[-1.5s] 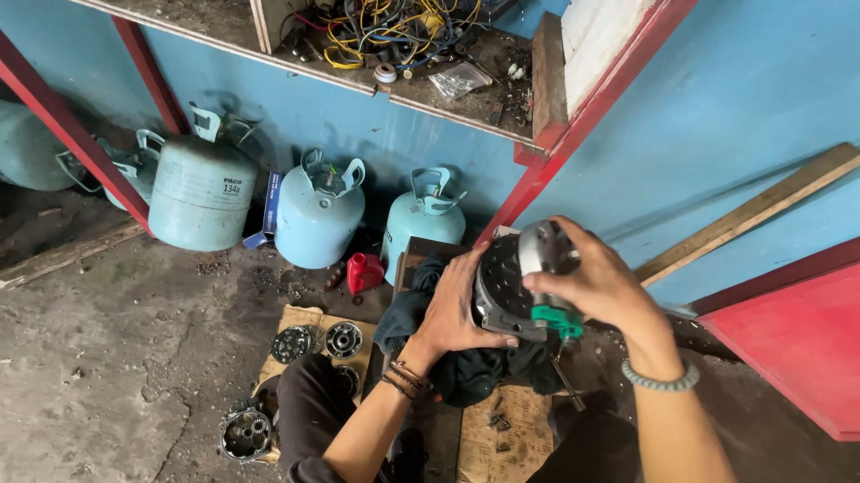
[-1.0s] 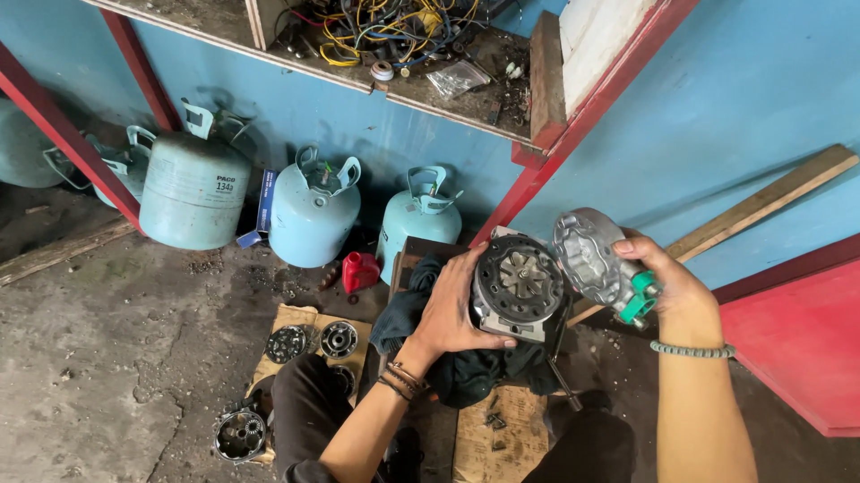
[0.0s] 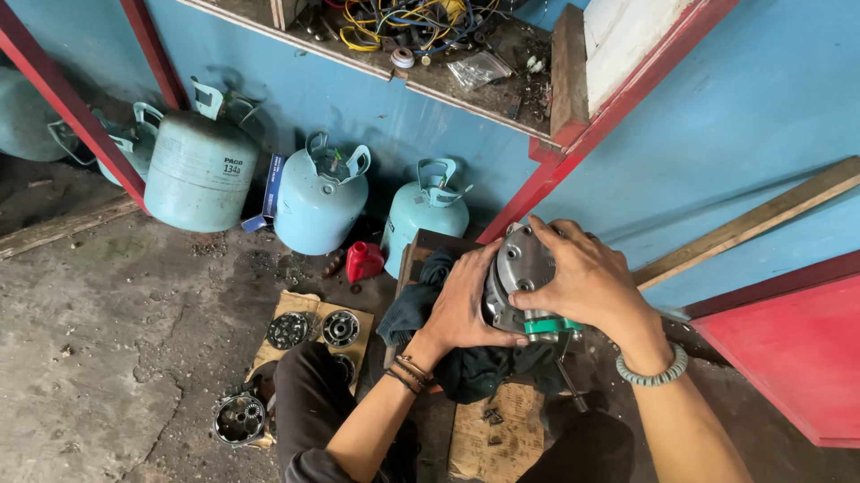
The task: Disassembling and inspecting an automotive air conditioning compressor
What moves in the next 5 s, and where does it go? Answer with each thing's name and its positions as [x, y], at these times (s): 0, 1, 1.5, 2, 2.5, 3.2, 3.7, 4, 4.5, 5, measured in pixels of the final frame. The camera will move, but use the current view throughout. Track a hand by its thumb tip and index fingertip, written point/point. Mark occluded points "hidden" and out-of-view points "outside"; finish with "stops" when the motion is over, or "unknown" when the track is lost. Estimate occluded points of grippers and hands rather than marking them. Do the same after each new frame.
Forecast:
left hand: [525, 344]/[503, 239] [523, 345]/[501, 236] [522, 345]/[499, 236] [523, 346]/[499, 236] [517, 367]/[518, 224] [542, 348]/[530, 233] [535, 338]/[526, 233] [537, 337]/[530, 236] [539, 337]/[531, 241] [534, 332]/[528, 236]
right hand: [506, 305]/[535, 222] [490, 299]/[537, 229] [485, 290]/[536, 230] [499, 293]/[548, 215] [564, 269]/[565, 241] [591, 249]/[562, 226] [572, 252]/[557, 227] [573, 250]/[557, 225] [568, 247]/[552, 225] [565, 246]/[551, 223]

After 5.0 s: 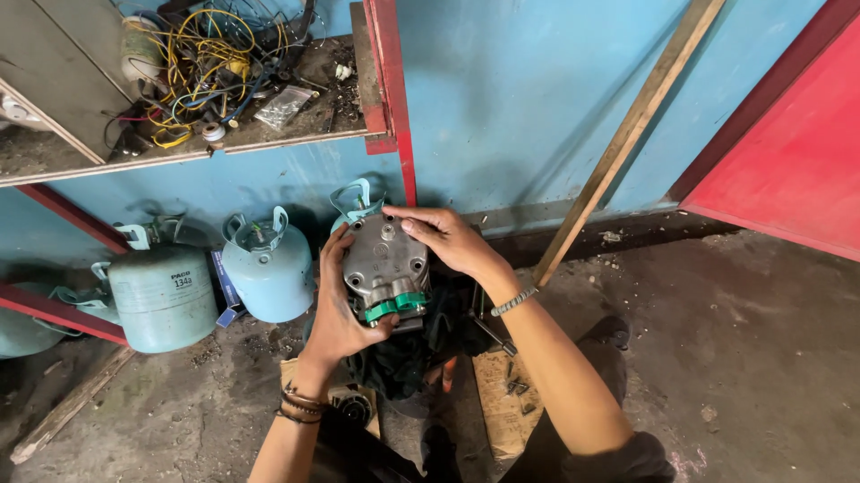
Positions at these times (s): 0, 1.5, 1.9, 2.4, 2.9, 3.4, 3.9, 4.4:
silver compressor head cover with green port caps: [386, 259] [393, 260] [382, 261] [365, 271] [373, 269] [373, 274] [366, 278] [375, 250]
left hand: [403, 321]/[354, 237] [421, 324]/[359, 246] [414, 348]/[335, 239] [400, 329]/[341, 250] [399, 328]/[345, 253] [397, 330]/[343, 256] [393, 331]/[343, 257] [369, 357]/[318, 258]
right hand: [406, 225]/[387, 209] [404, 224]/[386, 210] [405, 234]/[390, 211] [361, 339]/[352, 224] [422, 313]/[353, 224] [422, 341]/[344, 248] [401, 337]/[341, 242] [395, 314]/[359, 209]

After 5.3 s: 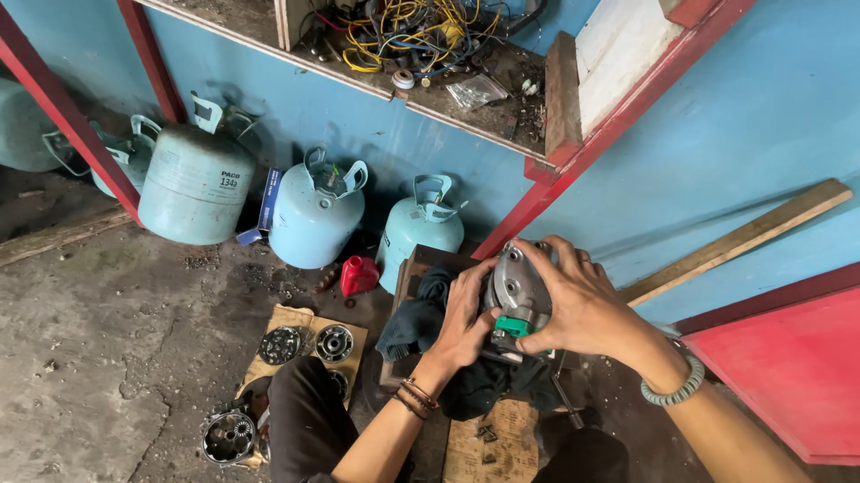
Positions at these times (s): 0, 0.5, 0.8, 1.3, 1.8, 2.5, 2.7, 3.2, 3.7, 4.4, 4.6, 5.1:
silver compressor head cover with green port caps: [523, 286] [519, 287] [518, 287] [520, 284] [529, 276] [532, 281] [524, 286] [526, 293] [524, 291] [569, 280] [621, 299] [610, 360]
left hand: [498, 314]/[498, 261] [500, 313]/[497, 267] [494, 309]/[495, 264] [494, 307]/[497, 263] [495, 307]/[497, 261] [497, 311]/[495, 262] [498, 310]/[496, 262] [502, 312]/[499, 265] [503, 313]/[499, 265] [503, 312]/[500, 261] [508, 316]/[496, 252] [520, 295]/[508, 255]
right hand: [520, 349]/[519, 241] [520, 353]/[515, 246] [517, 354]/[516, 245] [516, 349]/[516, 241] [522, 331]/[529, 228] [527, 345]/[534, 236] [522, 355]/[521, 245] [529, 357]/[518, 248] [527, 358]/[519, 247] [549, 345]/[548, 235] [643, 341]/[613, 245] [615, 404]/[616, 313]

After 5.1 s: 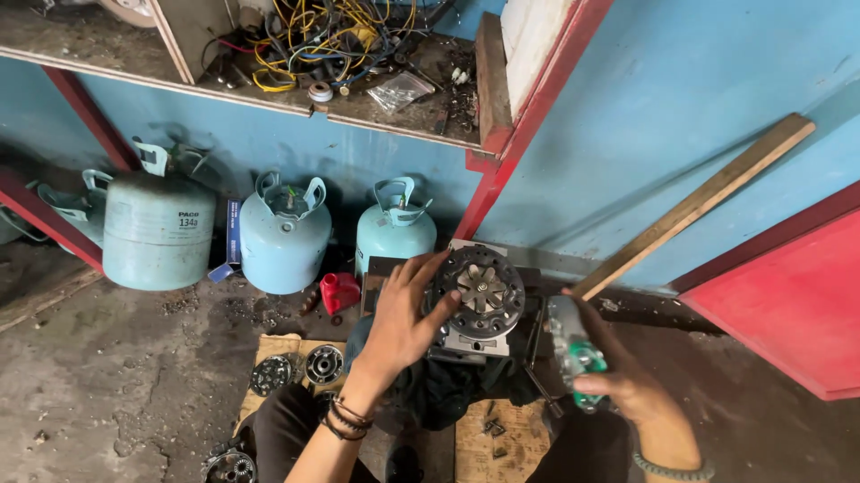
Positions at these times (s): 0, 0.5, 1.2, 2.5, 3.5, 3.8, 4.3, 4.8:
silver compressor head cover with green port caps: [571, 343] [527, 354] [520, 363] [533, 368] [549, 378] stops
round dark valve plate with star-shaped reed: [480, 290] [486, 286] [482, 292] [467, 267] [485, 290] [477, 261] [483, 285] [479, 285]
left hand: [458, 296]/[445, 254] [456, 284]/[446, 257] [450, 286]/[444, 258] [426, 252]/[428, 242] [455, 247]/[450, 235] [446, 243]/[443, 252] [453, 280]/[438, 286] [442, 277]/[437, 274]
right hand: [576, 390]/[571, 293] [506, 409]/[521, 309] [487, 429]/[516, 315] [467, 418]/[518, 326] [517, 285]/[504, 279] [518, 254]/[505, 241] [519, 287]/[515, 276] [514, 284]/[516, 276]

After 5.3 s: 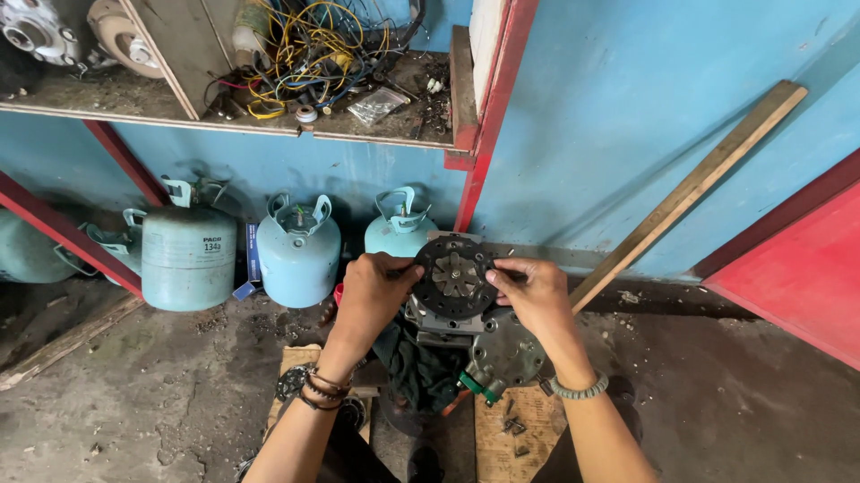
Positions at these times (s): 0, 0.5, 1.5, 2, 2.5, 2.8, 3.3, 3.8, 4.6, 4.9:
silver compressor head cover with green port caps: [508, 350] [508, 350] [508, 350] [508, 350] [508, 350] [508, 350] [496, 351] [516, 340] [434, 275] [414, 268]
left hand: [418, 271]/[413, 262] [415, 274]/[410, 265] [424, 308]/[413, 262] [421, 302]/[408, 260] [424, 294]/[412, 261] [400, 299]/[396, 265] [410, 308]/[401, 273] [405, 313]/[398, 278] [413, 277]/[422, 258] [411, 277]/[419, 259]
right hand: [490, 273]/[497, 263] [489, 276]/[496, 265] [472, 306]/[489, 268] [478, 308]/[491, 268] [475, 325]/[493, 270] [487, 434]/[515, 323] [485, 415]/[493, 320] [504, 406]/[526, 302] [479, 338]/[449, 228] [471, 335]/[436, 229]

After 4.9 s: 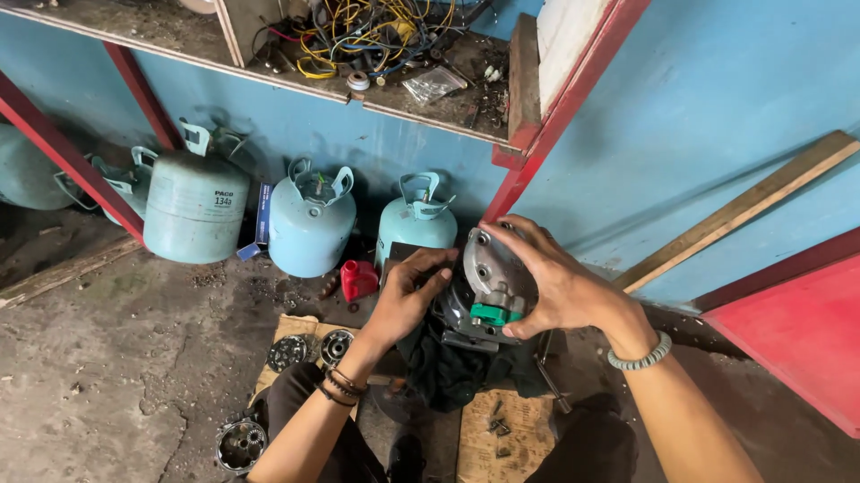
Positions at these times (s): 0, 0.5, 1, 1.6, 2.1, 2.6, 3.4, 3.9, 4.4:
silver compressor head cover with green port caps: [497, 272] [486, 278] [485, 283] [481, 284] [512, 281] [547, 287] [538, 288] [521, 285] [473, 285]
left hand: [450, 272]/[459, 254] [450, 272]/[457, 249] [448, 277]/[458, 250] [451, 282]/[458, 252] [500, 377]/[485, 242] [490, 358]/[493, 252] [479, 275]/[479, 237] [457, 270]/[458, 236] [414, 269]/[417, 233]
right hand: [507, 341]/[484, 227] [499, 346]/[467, 236] [507, 351]/[469, 247] [499, 353]/[467, 241] [557, 283]/[554, 254] [539, 287]/[539, 268] [529, 284]/[528, 269] [517, 314]/[527, 290] [491, 321]/[507, 300]

